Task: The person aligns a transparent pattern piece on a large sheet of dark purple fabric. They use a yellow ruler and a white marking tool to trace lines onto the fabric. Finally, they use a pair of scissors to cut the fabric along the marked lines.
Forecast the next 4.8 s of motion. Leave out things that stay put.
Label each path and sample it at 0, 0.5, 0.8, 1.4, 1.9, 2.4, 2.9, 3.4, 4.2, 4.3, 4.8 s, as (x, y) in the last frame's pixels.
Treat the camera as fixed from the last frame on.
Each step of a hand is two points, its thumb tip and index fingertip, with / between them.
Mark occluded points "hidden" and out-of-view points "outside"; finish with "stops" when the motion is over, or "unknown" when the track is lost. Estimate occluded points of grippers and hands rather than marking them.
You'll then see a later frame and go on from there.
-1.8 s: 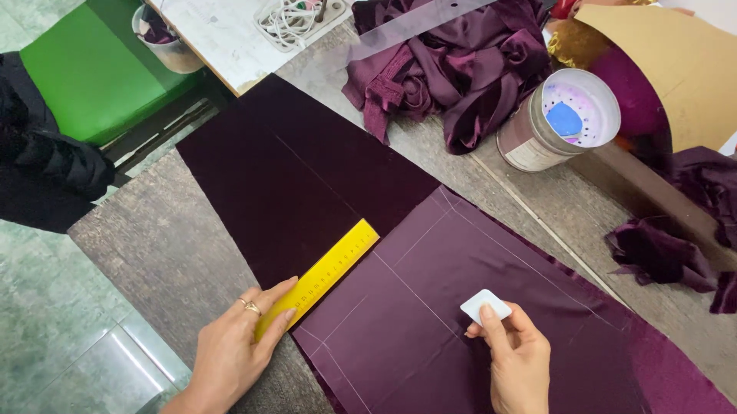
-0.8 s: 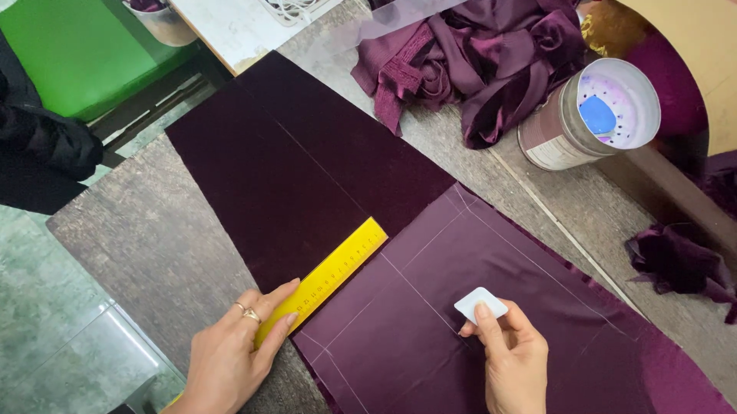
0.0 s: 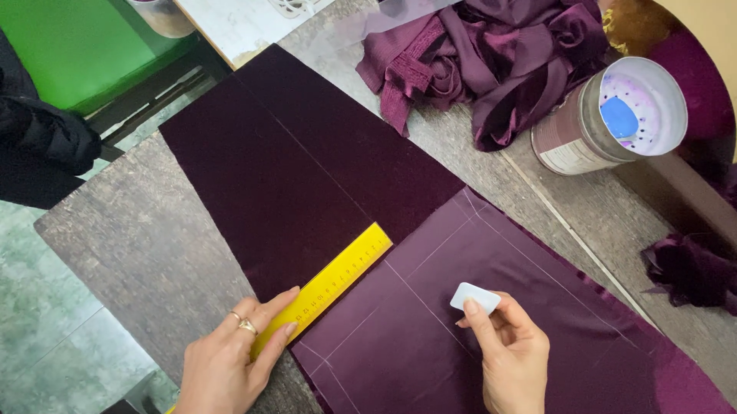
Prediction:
white tailor's chalk: (474, 299) (477, 288) (474, 281) (456, 270) (447, 268) (437, 261) (404, 260) (403, 259) (434, 254) stops
right hand: (468, 304)/(469, 294) (473, 291)/(471, 283) (471, 285)/(469, 282) (453, 274)/(449, 273) (443, 273)/(445, 270) (435, 265)/(432, 261) (403, 263)/(400, 270) (401, 261)/(397, 267) (433, 256)/(435, 264) stops

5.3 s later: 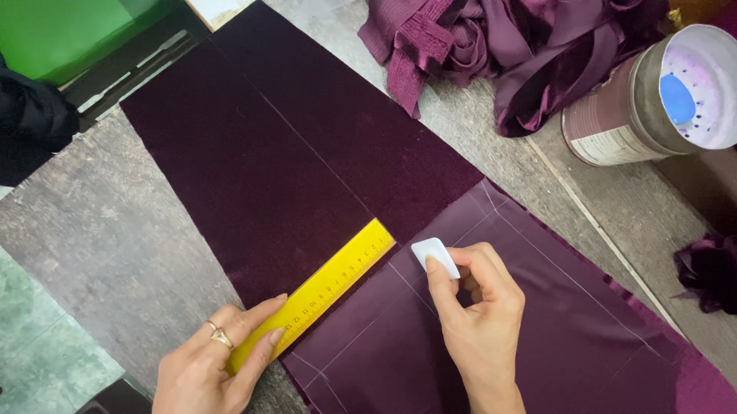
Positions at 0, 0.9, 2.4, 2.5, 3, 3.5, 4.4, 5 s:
yellow ruler: (309, 299) (310, 298) (378, 187) (376, 188) (293, 241) outside outside outside
white tailor's chalk: (435, 258) (404, 265) (393, 271) (405, 292) outside outside outside outside
left hand: (273, 335)/(280, 297) (272, 334)/(280, 297) (375, 244)/(361, 181) (376, 247)/(360, 184) (253, 296)/(257, 234) outside outside outside
right hand: (432, 261)/(433, 269) (401, 267)/(396, 274) (394, 274)/(402, 284) (404, 298)/(417, 314) outside outside outside outside

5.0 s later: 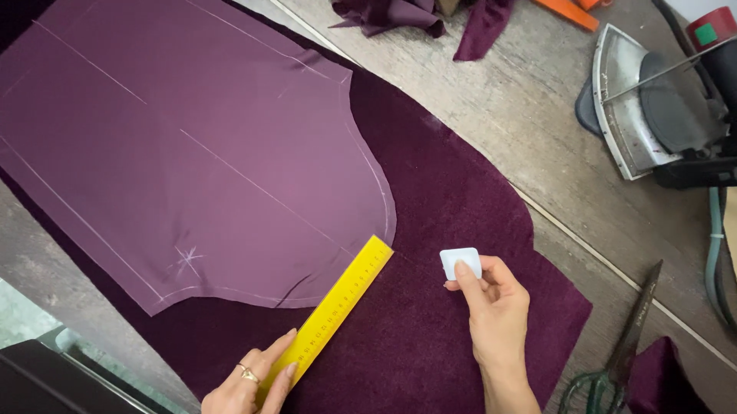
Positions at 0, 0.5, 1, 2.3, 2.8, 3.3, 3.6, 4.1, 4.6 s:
yellow ruler: (325, 317) (326, 318) (326, 317) (313, 267) (323, 313) stops
white tailor's chalk: (461, 263) (440, 260) (406, 271) (413, 266) (422, 256) (422, 254) (419, 254) (408, 260) (401, 265)
left hand: (289, 364)/(290, 330) (289, 365)/(291, 331) (292, 363)/(290, 329) (286, 322)/(281, 284) (291, 359)/(288, 324) stops
right hand: (459, 266)/(459, 262) (438, 266)/(436, 263) (407, 273)/(403, 279) (412, 267)/(408, 274) (422, 258)/(419, 267) (421, 255)/(420, 263) (419, 256)/(417, 263) (408, 261)/(404, 267) (400, 266)/(397, 271)

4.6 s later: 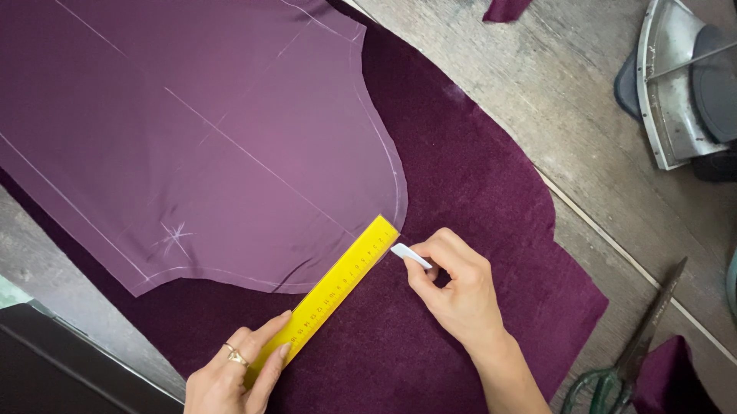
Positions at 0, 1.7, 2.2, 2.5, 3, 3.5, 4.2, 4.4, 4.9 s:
yellow ruler: (322, 300) outside (57, 6) outside outside outside outside stops
white tailor's chalk: (410, 255) (411, 319) (459, 365) (498, 412) (507, 193) (531, 107) (525, 84) stops
left hand: (283, 348)/(283, 312) outside unknown
right hand: (409, 256)/(406, 261) (410, 328)/(417, 318) (465, 371)/(463, 371) outside (512, 199)/(520, 199) (536, 110)/(545, 115) (429, 290)/(430, 284) (412, 290)/(411, 285) (396, 270)/(392, 274)

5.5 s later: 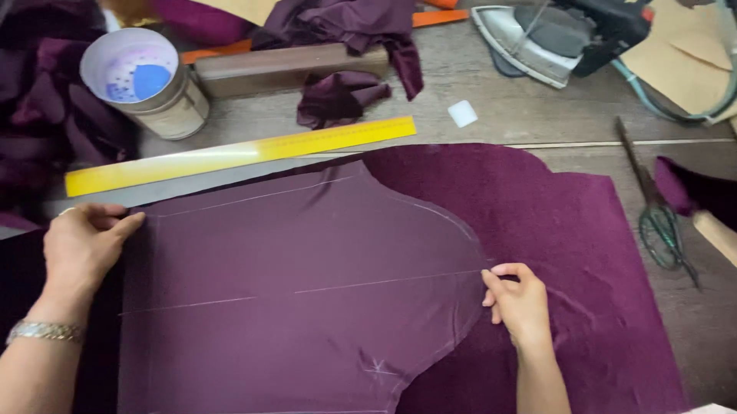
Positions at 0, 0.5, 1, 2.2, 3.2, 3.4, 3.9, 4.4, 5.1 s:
left hand: (140, 216)/(124, 216) (133, 218)/(130, 223) (138, 222)/(126, 222) (316, 177)/(310, 168) (343, 173)/(336, 171) (346, 171)/(339, 172) (350, 172)/(351, 166) (302, 177)/(309, 166) (115, 337)/(109, 330)
right hand: (485, 272)/(493, 273) (484, 274)/(489, 279) (483, 272)/(492, 274) (483, 277)/(493, 278) (477, 282)/(479, 286) (485, 278)/(488, 286) (477, 277)/(486, 278) (476, 279)/(484, 288) (482, 282)/(481, 291)

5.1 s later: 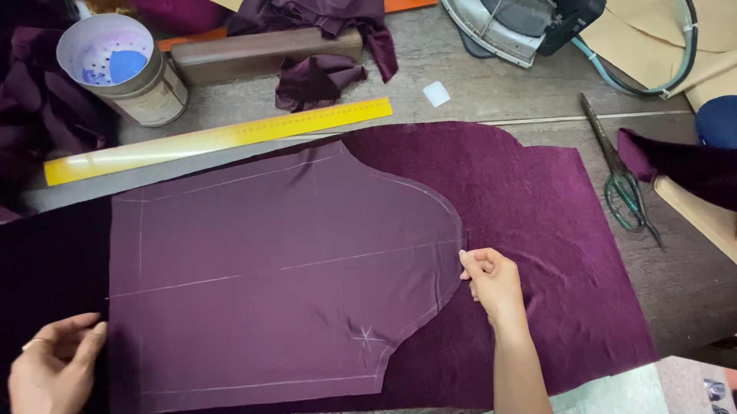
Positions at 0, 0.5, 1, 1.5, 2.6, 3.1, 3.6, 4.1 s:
light purple sleeve pattern piece: (276, 269) (282, 275) (299, 266) (282, 272) (275, 259) (289, 253) (284, 253) (274, 263)
left hand: (102, 327)/(96, 320) (111, 337)/(105, 330) (94, 346)/(100, 351) (117, 354)/(112, 367) (326, 155)/(317, 154) (318, 146)/(339, 155) (315, 149)/(331, 148) (273, 159)/(280, 139)

